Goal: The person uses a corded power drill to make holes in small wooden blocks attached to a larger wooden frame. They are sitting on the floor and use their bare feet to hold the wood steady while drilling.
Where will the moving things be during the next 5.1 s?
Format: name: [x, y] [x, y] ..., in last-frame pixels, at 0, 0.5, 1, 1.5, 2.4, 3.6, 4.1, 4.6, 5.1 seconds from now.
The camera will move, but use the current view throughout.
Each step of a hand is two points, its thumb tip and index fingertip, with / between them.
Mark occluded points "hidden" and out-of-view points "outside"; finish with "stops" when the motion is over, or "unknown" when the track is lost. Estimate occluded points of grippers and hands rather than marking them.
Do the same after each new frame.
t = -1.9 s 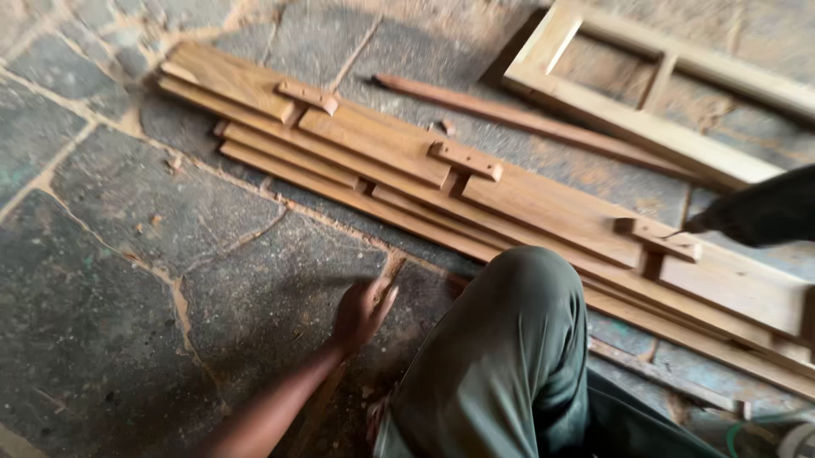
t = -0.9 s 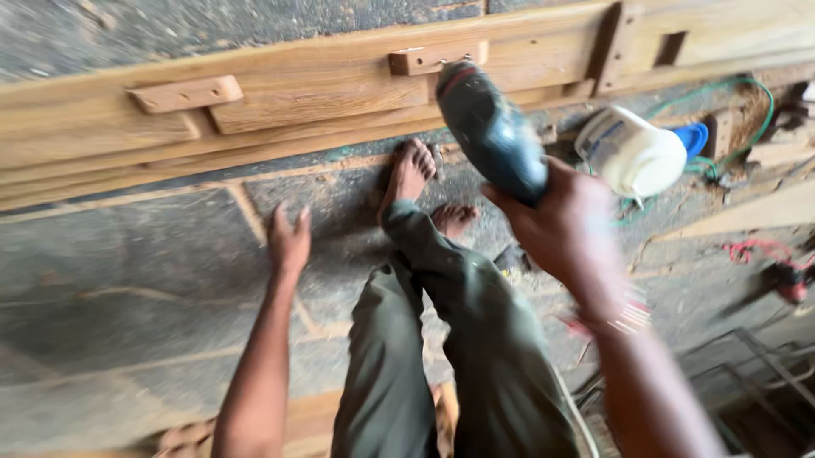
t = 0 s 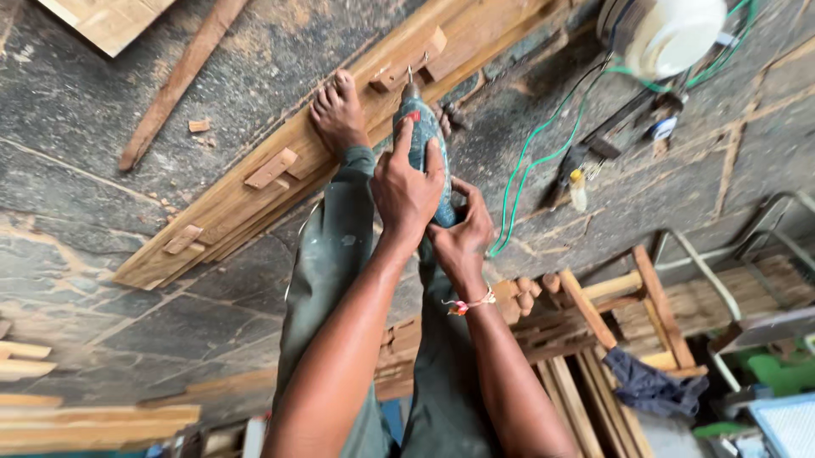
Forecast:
left hand: [434, 141]/[408, 116] [433, 146]/[406, 120] [432, 136]/[404, 114] [428, 132]/[403, 111] [437, 123]/[410, 101] [433, 135]/[409, 113] [432, 132]/[409, 109] [423, 124]/[401, 105] [448, 129]/[412, 100]
right hand: [427, 212]/[453, 179] [411, 213]/[443, 211] [414, 206]/[445, 206] [420, 200]/[447, 197] [438, 191]/[457, 178] [429, 207]/[450, 185] [423, 201]/[446, 201] [425, 198]/[445, 186] [444, 194]/[462, 175]

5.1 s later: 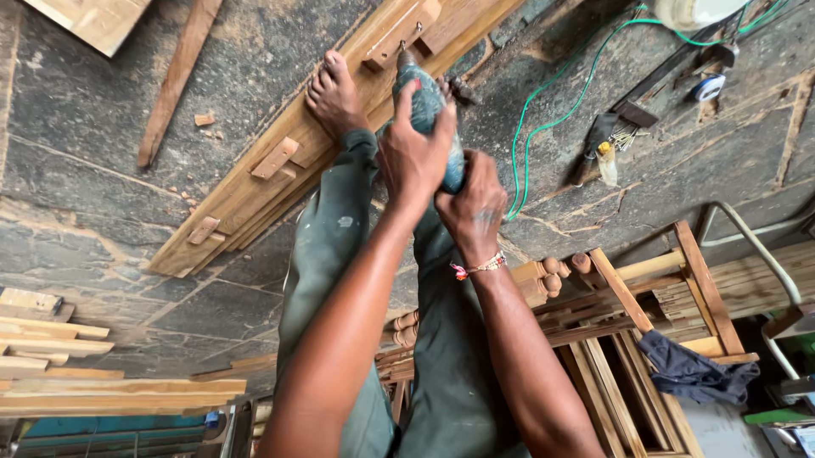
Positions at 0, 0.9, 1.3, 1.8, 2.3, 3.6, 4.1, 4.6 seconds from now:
blue corded power drill: [427, 117] [447, 112] [444, 112] [446, 116] [445, 112] [445, 113] [435, 104] [433, 102]
left hand: [446, 108]/[407, 78] [469, 116]/[407, 72] [464, 114]/[405, 76] [448, 96]/[409, 77] [441, 91]/[406, 76] [449, 91]/[423, 71] [469, 115]/[445, 78] [468, 114]/[445, 81]
right hand: [446, 178]/[464, 157] [461, 179]/[478, 168] [458, 178]/[476, 163] [464, 176]/[477, 167] [471, 168]/[485, 146] [467, 176]/[478, 160] [437, 182]/[449, 185] [432, 180]/[449, 183]

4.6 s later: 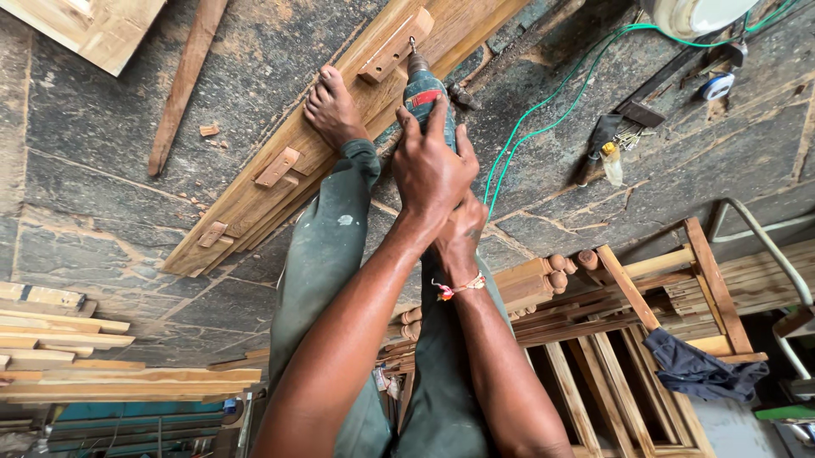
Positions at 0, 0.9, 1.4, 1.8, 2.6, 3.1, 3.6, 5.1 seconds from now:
blue corded power drill: [428, 114] [426, 112] [425, 112] [425, 112] [426, 117] [432, 133] [444, 158] [411, 155]
left hand: [461, 128]/[439, 95] [457, 124]/[435, 90] [456, 120]/[435, 86] [453, 117]/[432, 88] [443, 106]/[422, 82] [445, 116]/[429, 91] [449, 134]/[427, 116] [431, 115]/[420, 123]
right hand: [429, 189]/[447, 192] [412, 186]/[461, 169] [414, 189]/[444, 184] [419, 186]/[446, 183] [414, 177]/[447, 177] [427, 188]/[446, 183] [437, 219]/[455, 193] [403, 197]/[435, 200]

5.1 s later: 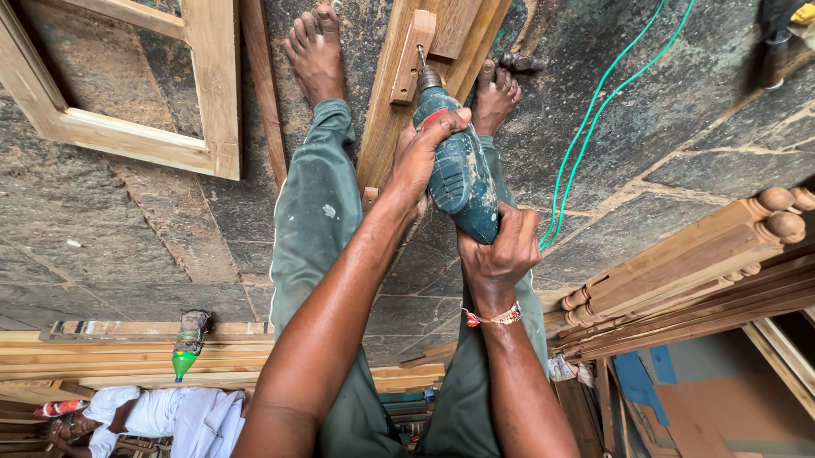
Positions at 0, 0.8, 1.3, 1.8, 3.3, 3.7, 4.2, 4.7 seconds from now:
blue corded power drill: [457, 165] [441, 155] [432, 101] [480, 139] [553, 104] [558, 109] [571, 116] [552, 116]
left hand: [462, 116]/[459, 126] [461, 155]/[396, 106] [449, 85]/[404, 22] [498, 148]/[465, 65] [420, 69]/[359, 55] [383, 163]/[358, 155] [388, 165]/[357, 166] [423, 166]/[394, 161]
right hand: [466, 209]/[499, 204] [455, 227]/[475, 210] [453, 193]/[472, 145] [459, 237]/[490, 206] [517, 160]/[534, 153] [519, 164]/[536, 159] [532, 167]/[550, 165] [512, 179]/[528, 169]

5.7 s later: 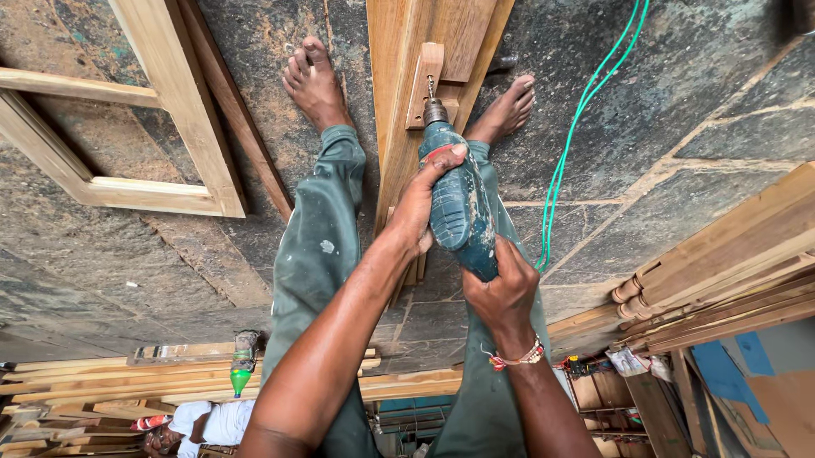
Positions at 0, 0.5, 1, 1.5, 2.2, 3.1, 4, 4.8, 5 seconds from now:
blue corded power drill: [457, 197] [459, 188] [469, 185] [466, 185] [466, 186] [467, 188] [468, 188] [464, 187] [460, 184]
left hand: [458, 153]/[468, 163] [478, 172]/[431, 146] [488, 183]/[420, 124] [481, 186]/[422, 128] [479, 186]/[425, 130] [479, 183]/[427, 125] [479, 184]/[427, 125] [473, 182]/[425, 123] [472, 179]/[421, 128]
right hand: [472, 258]/[486, 239] [474, 251]/[488, 243] [488, 249]/[502, 230] [492, 255]/[506, 230] [487, 252]/[470, 240] [496, 248]/[509, 241] [493, 250]/[509, 216] [495, 254]/[509, 227] [485, 258]/[503, 229]

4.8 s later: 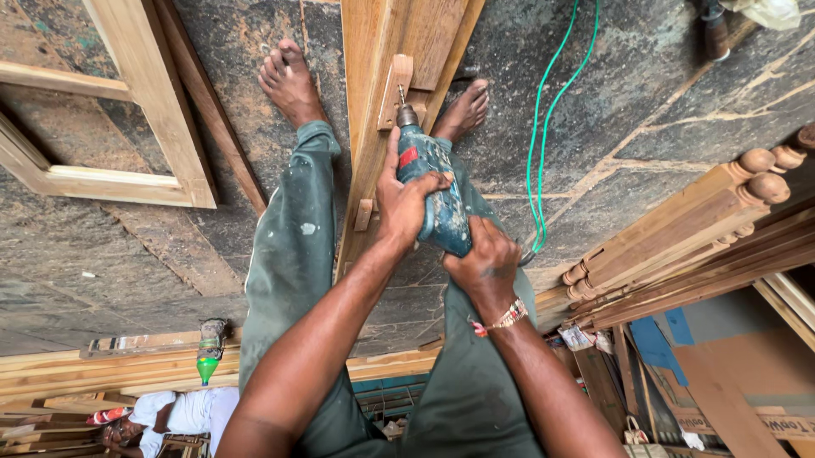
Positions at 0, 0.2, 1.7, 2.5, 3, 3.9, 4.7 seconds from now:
blue corded power drill: [430, 186] [427, 183] [429, 171] stops
left hand: [438, 182]/[396, 126] [438, 180]/[392, 131] [439, 154]/[385, 140] [442, 156]/[385, 136] [440, 163]/[386, 141] [437, 157]/[385, 139] [440, 156]/[386, 138]
right hand: [457, 246]/[469, 223] [448, 249]/[464, 224] [463, 223]/[475, 199] [454, 236]/[468, 188] [444, 232]/[450, 211] [457, 235]/[466, 204] [462, 229]/[471, 203]

